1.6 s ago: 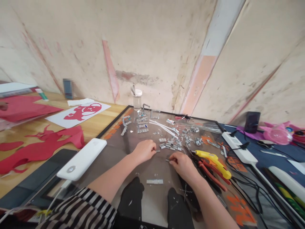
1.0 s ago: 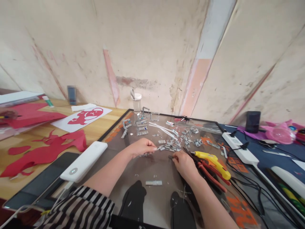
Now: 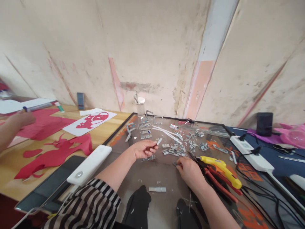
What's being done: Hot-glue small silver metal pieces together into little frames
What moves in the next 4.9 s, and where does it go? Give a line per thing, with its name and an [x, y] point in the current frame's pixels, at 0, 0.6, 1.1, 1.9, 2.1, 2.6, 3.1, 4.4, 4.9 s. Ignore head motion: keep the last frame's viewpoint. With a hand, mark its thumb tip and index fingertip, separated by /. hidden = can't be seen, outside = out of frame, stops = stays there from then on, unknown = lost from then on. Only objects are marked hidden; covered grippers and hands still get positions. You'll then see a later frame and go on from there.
small silver metal strip: [159, 141] [164, 147] [164, 154] [164, 152] [164, 155] [163, 167] [164, 169] stops
small silver metal strip: [175, 164] [175, 165] [174, 166] [175, 166] [175, 166] [171, 169] [169, 170] stops
left hand: [158, 144]/[155, 147] [163, 150]/[164, 149] [163, 156]/[163, 157] [163, 153]/[164, 155] [162, 155]/[163, 156] [160, 169]/[162, 166] [161, 169]/[162, 170] [159, 170]/[161, 168] [160, 171]/[161, 171]
right hand: [181, 166]/[178, 167] [181, 167]/[178, 167] [181, 168]/[178, 168] [180, 167]/[178, 168] [180, 167]/[178, 168] [178, 170]/[174, 171] [175, 170]/[171, 172] [177, 171]/[172, 170] [175, 171]/[172, 172]

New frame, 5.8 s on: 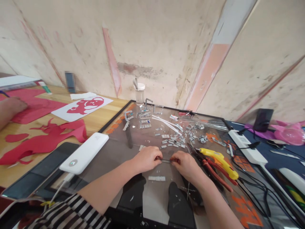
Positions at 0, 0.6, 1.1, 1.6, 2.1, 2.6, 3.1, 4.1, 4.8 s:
yellow hot glue gun: [219, 159] [219, 159] [219, 159] [213, 152] [204, 144] [197, 152] [190, 156] [187, 157] [187, 158]
right hand: [175, 162]/[171, 163] [180, 157]/[177, 154] [225, 162]/[225, 163] unknown

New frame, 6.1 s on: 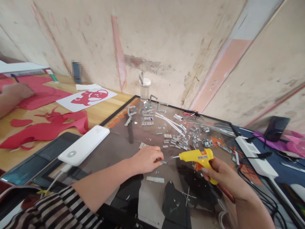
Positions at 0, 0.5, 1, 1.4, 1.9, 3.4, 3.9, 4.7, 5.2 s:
yellow hot glue gun: [200, 158] [218, 155] [231, 156] [223, 161] [221, 162] stops
right hand: [201, 168]/[198, 165] [219, 163]/[218, 163] [229, 161]/[230, 166] [222, 164]/[228, 174] [181, 156]/[171, 153] [175, 163]/[174, 165] [177, 163]/[174, 165] [172, 164]/[170, 167] [172, 163]/[172, 169]

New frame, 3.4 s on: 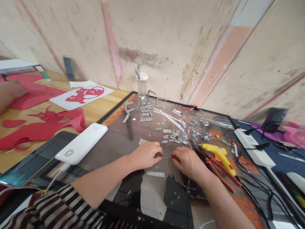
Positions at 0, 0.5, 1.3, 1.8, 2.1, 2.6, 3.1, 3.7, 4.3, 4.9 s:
small silver metal strip: [170, 156] [173, 156] [167, 158] [166, 158] [166, 158] [167, 158] [169, 159] [166, 160] [165, 163] [165, 163]
left hand: [159, 157]/[160, 157] [159, 158]/[160, 158] [159, 158]/[160, 159] [158, 158]/[161, 160] [158, 158]/[161, 160] [158, 158]/[161, 159] [159, 159]/[160, 157] [158, 160]/[159, 162] [156, 162]/[159, 165] [157, 163]/[159, 165]
right hand: [175, 157]/[173, 160] [177, 157]/[174, 159] [172, 158]/[170, 162] [172, 158]/[172, 163] [171, 158]/[171, 164] [172, 158]/[169, 163] [178, 160]/[174, 161] [172, 161]/[168, 165] [171, 164]/[168, 168] [172, 165]/[168, 168]

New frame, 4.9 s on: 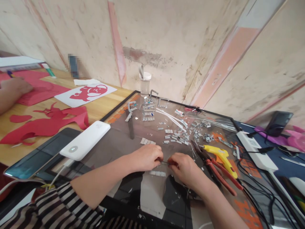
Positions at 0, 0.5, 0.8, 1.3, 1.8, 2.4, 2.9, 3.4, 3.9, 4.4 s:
left hand: [158, 162]/[161, 165] [156, 153]/[158, 155] [154, 157]/[158, 157] [153, 159]/[156, 160] stops
right hand: [174, 165]/[169, 168] [181, 165]/[176, 165] [176, 164]/[173, 164] [172, 164]/[168, 166] [170, 163]/[167, 167] [170, 163]/[166, 166] [171, 163]/[166, 167] [177, 160]/[170, 160] [180, 162]/[172, 166] [181, 159]/[170, 156]

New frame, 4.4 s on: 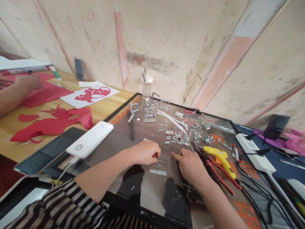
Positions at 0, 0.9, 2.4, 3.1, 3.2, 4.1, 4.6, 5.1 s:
right hand: [181, 159]/[171, 156] [173, 156]/[170, 156] [168, 163]/[166, 163] [170, 165]/[167, 164] [169, 165]/[167, 164] [169, 164]/[167, 167] [169, 163]/[167, 168] [172, 165]/[168, 165]

